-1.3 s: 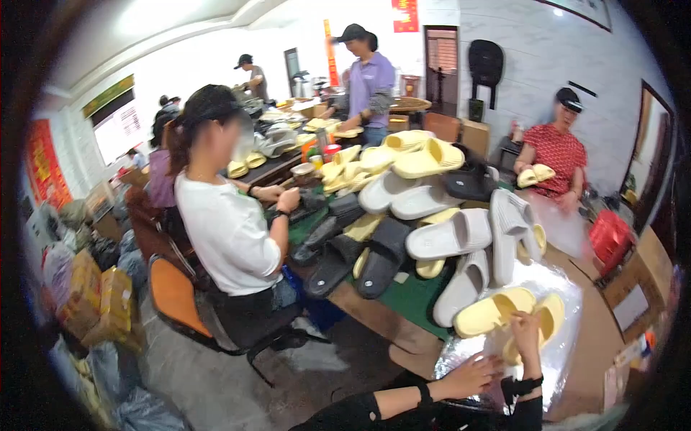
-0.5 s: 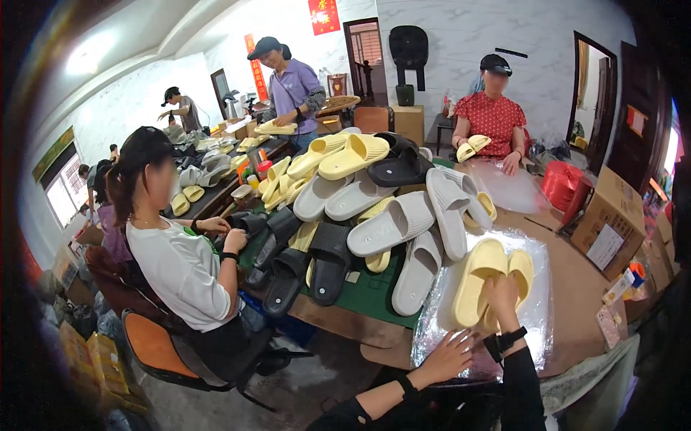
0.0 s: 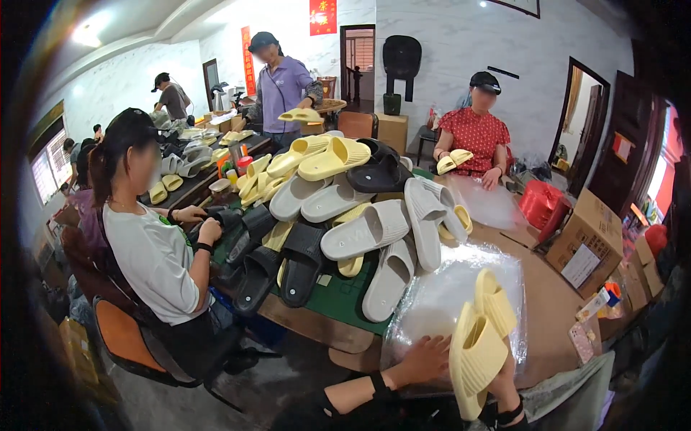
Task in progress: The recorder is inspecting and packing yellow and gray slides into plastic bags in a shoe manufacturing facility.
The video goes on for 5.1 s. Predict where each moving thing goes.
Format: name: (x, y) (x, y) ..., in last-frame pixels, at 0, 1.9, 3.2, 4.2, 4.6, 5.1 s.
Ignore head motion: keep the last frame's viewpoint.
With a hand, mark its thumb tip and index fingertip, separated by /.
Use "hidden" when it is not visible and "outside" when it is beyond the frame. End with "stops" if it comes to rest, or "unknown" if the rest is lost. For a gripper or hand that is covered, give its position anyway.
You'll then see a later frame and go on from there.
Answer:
pair of yellow slides: (482, 339) (494, 336) (493, 300) (472, 299) stops
clear plastic bag: (456, 312) (463, 307) (473, 311) (463, 316) stops
left hand: (446, 366)/(454, 346) (474, 362)/(492, 348) (450, 341)/(444, 315) (433, 349)/(431, 336) (433, 351)/(433, 338) (437, 350)/(437, 339)
right hand: (468, 362)/(488, 326) (494, 348)/(500, 337) (485, 306)/(497, 298) (442, 340)/(458, 320) (465, 346)/(475, 326) (477, 355)/(486, 338)

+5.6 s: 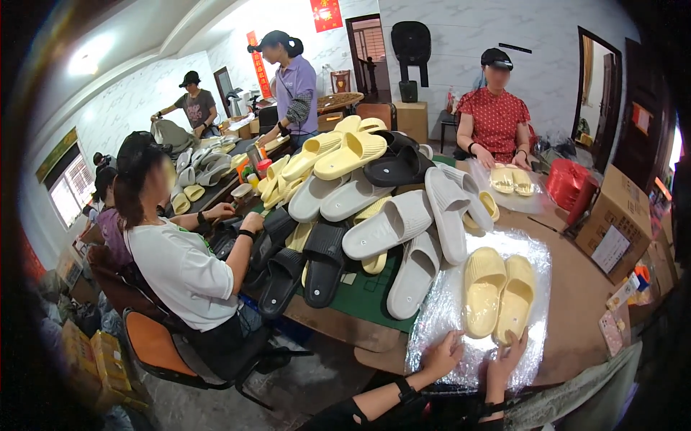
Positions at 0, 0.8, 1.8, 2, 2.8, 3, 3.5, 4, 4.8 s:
pair of yellow slides: (499, 295) (498, 293) (493, 296) (493, 293) (547, 264) (580, 251) (549, 282) (556, 274) (562, 283)
clear plastic bag: (488, 310) (490, 307) (493, 307) (494, 307) (553, 276) (583, 263) (550, 293) (560, 284) (565, 296)
left hand: (462, 346)/(461, 335) (466, 343)/(465, 328) (484, 329)/(475, 312) (486, 329)/(480, 313) (478, 352)/(479, 329) stops
right hand: (502, 349)/(511, 333) (483, 331)/(494, 316) (487, 352)/(498, 310) (482, 364)/(504, 313) (584, 286)/(588, 275) (584, 288)/(586, 278) (561, 322)/(562, 311) (569, 312)/(569, 294) (570, 333)/(579, 311)

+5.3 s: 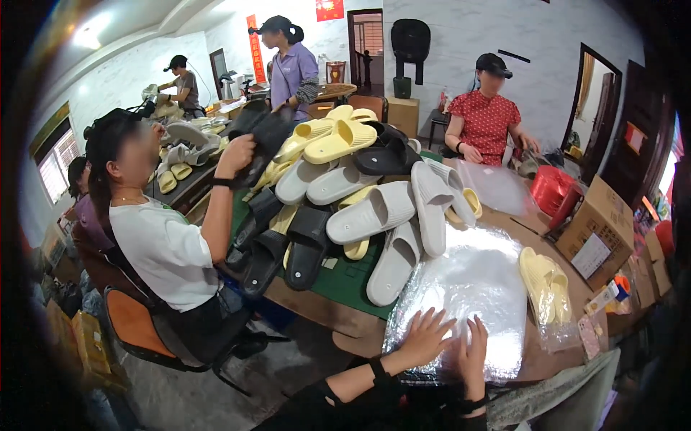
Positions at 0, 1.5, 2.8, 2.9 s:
pair of gray slides: (441, 201) (441, 201) (456, 205) (461, 208)
left hand: (451, 340)/(453, 319) (437, 311)/(439, 295) (452, 235)/(443, 232) (463, 241)/(454, 237)
right hand: (464, 339)/(470, 322) (448, 335)/(457, 320) stops

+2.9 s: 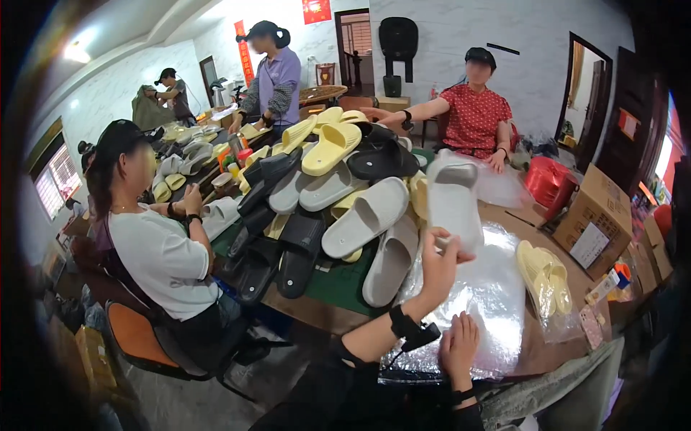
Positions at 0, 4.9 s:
pair of gray slides: (453, 205) (473, 273)

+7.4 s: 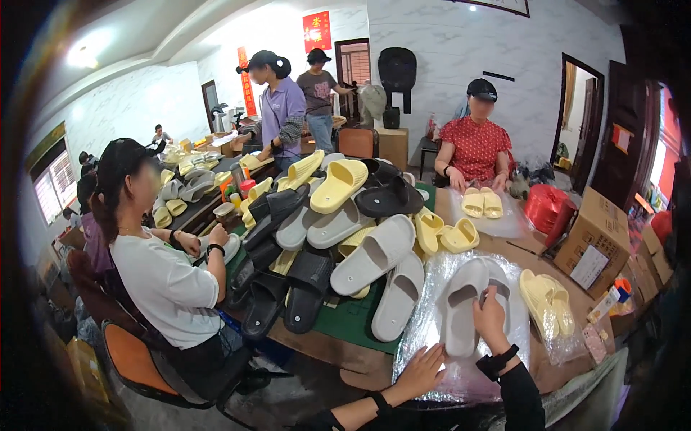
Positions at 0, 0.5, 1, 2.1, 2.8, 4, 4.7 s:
pair of gray slides: (475, 304) (471, 305) (471, 304) (474, 297) (482, 302) (489, 381) (473, 403)
clear plastic bag: (464, 329) (464, 329) (464, 329) (464, 329) (464, 329) (464, 329) (476, 317)
left hand: (444, 371)/(443, 354) (445, 370)/(444, 353) (447, 371)/(446, 355) (448, 341)/(443, 338) (453, 374)/(459, 363) (445, 371)/(456, 353) (450, 350)/(459, 332)
right hand: (476, 300)/(486, 293) (468, 303)/(481, 296) (480, 298)/(484, 298) (488, 283)/(484, 280) (470, 299)/(478, 291) (513, 403)/(500, 379) (493, 423)/(482, 401)

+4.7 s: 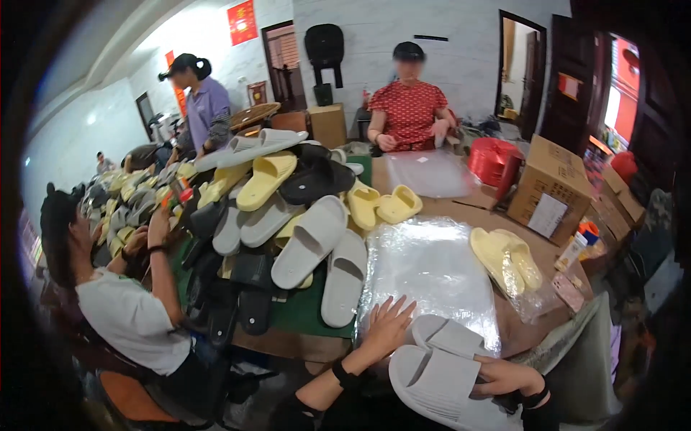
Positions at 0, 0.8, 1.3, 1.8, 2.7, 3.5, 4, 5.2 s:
pair of gray slides: (445, 375) (469, 348) (462, 312) (453, 295) (422, 271) (421, 274) (425, 273) (433, 277)
clear plastic bag: (430, 286) (426, 298) (410, 302) (417, 297) (407, 297) (414, 301) (415, 296) (411, 293)
left hand: (410, 323)/(416, 303) (434, 327)/(436, 307) (442, 351)/(453, 328) (425, 339)/(413, 308) (413, 328)/(390, 297) (408, 329)/(396, 312) (410, 328)/(398, 310) (422, 337)/(411, 321)
right hand: (470, 394)/(453, 373) (467, 369)/(474, 361) (452, 341)/(455, 326) (444, 306)/(453, 296) (429, 328)/(434, 298) (449, 326)/(455, 304) (448, 325)/(456, 306) (451, 334)/(460, 317)

